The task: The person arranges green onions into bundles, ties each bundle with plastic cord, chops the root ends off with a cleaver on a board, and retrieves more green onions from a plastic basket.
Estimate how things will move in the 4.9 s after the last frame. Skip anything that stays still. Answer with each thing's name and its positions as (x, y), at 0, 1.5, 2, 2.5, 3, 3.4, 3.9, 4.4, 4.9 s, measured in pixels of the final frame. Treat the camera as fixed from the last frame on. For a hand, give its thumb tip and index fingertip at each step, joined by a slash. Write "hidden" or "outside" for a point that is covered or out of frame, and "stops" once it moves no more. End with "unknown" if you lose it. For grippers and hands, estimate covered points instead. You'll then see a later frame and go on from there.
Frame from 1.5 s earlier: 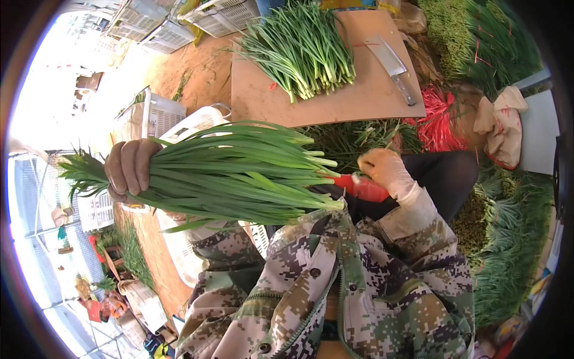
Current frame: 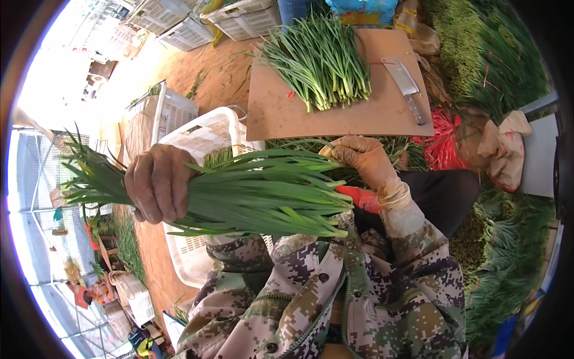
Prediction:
bunch of green onions: (224, 191) (313, 114) (255, 146) (270, 141) (268, 141) (270, 144) (271, 131) (270, 135) (275, 134)
left hand: (141, 219)/(147, 209) (290, 29)/(319, 30) (168, 97)/(174, 93) (180, 102)/(185, 104) (200, 110)/(203, 114) (207, 114)/(210, 117) (206, 122)/(208, 126) (206, 130)/(210, 129) (214, 138)/(222, 129)
right hand: (333, 152)/(326, 150) (309, 125)/(296, 115) (400, 128)/(386, 123) (360, 186)/(364, 135) (334, 165)/(339, 150) (363, 165)/(364, 167) (338, 149)/(341, 136) (420, 134)/(402, 136) (356, 146)/(361, 119)

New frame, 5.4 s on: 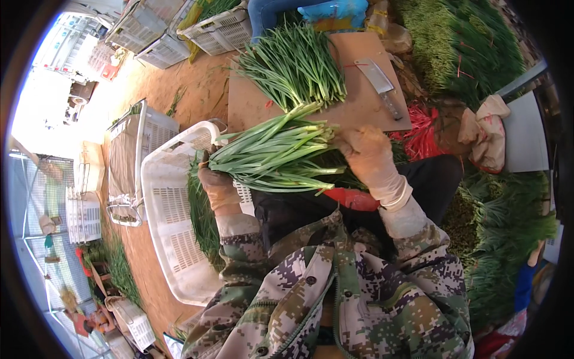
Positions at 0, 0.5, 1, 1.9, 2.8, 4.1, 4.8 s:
bunch of green onions: (265, 154) (241, 150) (250, 159) (246, 187) (249, 164) (265, 134) (261, 140)
left hand: (205, 152)/(213, 144) (188, 150)/(193, 140) (186, 150)/(195, 138) (187, 157)/(194, 147) (197, 155)/(202, 145) (197, 150)/(204, 137) (197, 143)/(202, 138)
right hand: (339, 137)/(341, 130) (354, 179)/(358, 170) (317, 171)/(306, 158) (337, 166)/(332, 169) (333, 178)/(319, 164) (337, 151)/(333, 140) (292, 157)/(295, 156)

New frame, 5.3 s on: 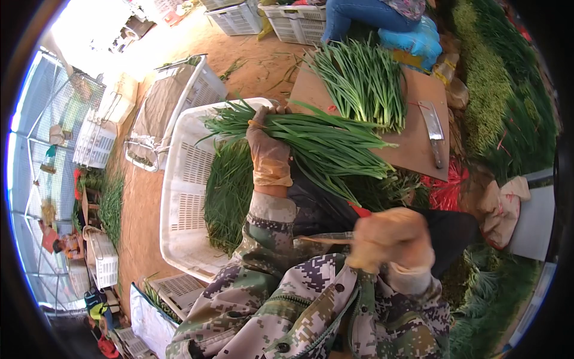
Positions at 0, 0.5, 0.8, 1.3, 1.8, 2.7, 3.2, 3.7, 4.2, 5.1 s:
bunch of green onions: (312, 142) (313, 139) (313, 143) (314, 144) (316, 146) (316, 150) (315, 151) (314, 150) (315, 152) (298, 137)
left hand: (264, 107)/(272, 110) (245, 101)/(258, 103) (242, 112)/(254, 109) (245, 114)/(256, 109) (246, 116)/(259, 111) (245, 117)/(255, 108) (250, 120)/(261, 112) (245, 115)/(260, 115) (250, 118)/(262, 118) (226, 116)/(243, 112)
right hand: (383, 248)/(374, 244) (404, 185)/(407, 177) (418, 175)/(413, 167) (409, 182)/(409, 169) (396, 175)/(398, 165) (405, 176)/(407, 166) (396, 178)/(401, 163) (411, 168)/(414, 161) (406, 174)/(406, 164) (399, 190)/(399, 178)

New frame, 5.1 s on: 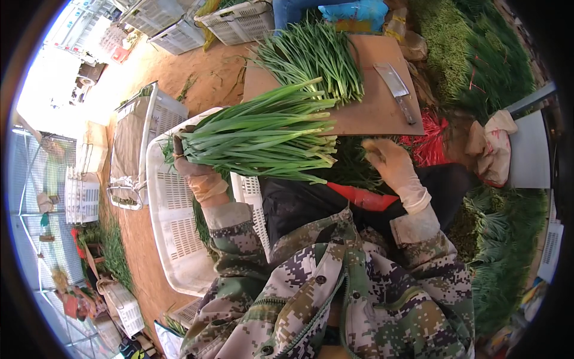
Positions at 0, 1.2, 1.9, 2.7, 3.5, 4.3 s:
left hand: (177, 138)/(191, 129) (176, 123)/(184, 118) (181, 113)/(192, 114) (181, 106)/(188, 108) stops
right hand: (369, 159)/(366, 146) (381, 174)/(387, 173) (327, 160)/(324, 144) (367, 165)/(368, 171) (349, 157)/(345, 162) (323, 157)/(323, 141)

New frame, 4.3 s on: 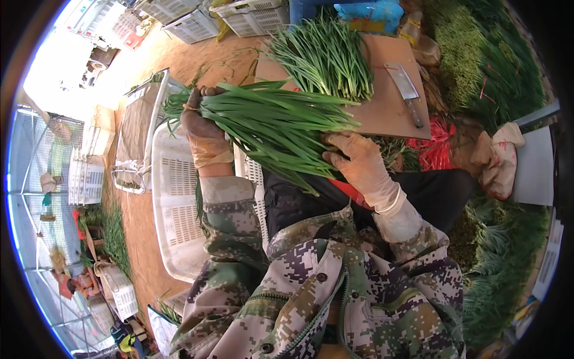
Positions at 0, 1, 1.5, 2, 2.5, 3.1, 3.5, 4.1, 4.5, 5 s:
bunch of green onions: (269, 126) (266, 123) (264, 126) (262, 130) (262, 138) (262, 137) (267, 142) (245, 119) (270, 107) (301, 119)
left hand: (194, 91)/(200, 94) (189, 89)/(196, 92) (186, 95)/(194, 98) (186, 96)/(193, 101) (177, 102)/(186, 107) (179, 102)/(186, 104) (181, 99)/(191, 100) (202, 73)/(212, 76) (250, 54)/(260, 63) (298, 64)/(300, 60)
right hand: (329, 152)/(330, 136) (337, 163)/(337, 149) (352, 170)/(350, 150) (346, 178)/(345, 170) (396, 178)/(390, 185) (389, 141)/(388, 127) (350, 139)/(346, 129) (356, 146)/(363, 102) (311, 131)/(320, 74) (295, 95)/(295, 68)

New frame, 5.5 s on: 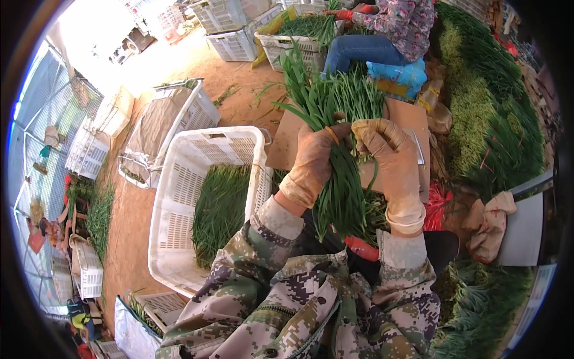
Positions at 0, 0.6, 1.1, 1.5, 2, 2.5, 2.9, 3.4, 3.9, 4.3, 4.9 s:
bunch of green onions: (338, 166) (322, 152) (353, 165) (366, 153) (391, 175) (402, 187) (393, 190) (392, 199) (376, 209) (378, 186) (366, 176)
left hand: (346, 124)/(341, 117) (310, 87)/(317, 92) (382, 94)/(383, 100) (382, 103)/(382, 102) (354, 235)/(358, 196) (377, 246)/(379, 226) (366, 244)/(372, 234) (373, 254)/(380, 238) (338, 201)/(370, 181) (354, 249)/(369, 227) (340, 249)/(367, 227)
right hand: (362, 132)/(358, 129) (385, 199)/(407, 137) (361, 161)/(357, 147) (358, 157)/(354, 147) (383, 177)/(384, 168) (392, 182)/(395, 176) (391, 188)/(393, 184) (395, 199)/(397, 195) (373, 241)/(377, 234) (392, 237)/(399, 230) (422, 228)/(422, 216)

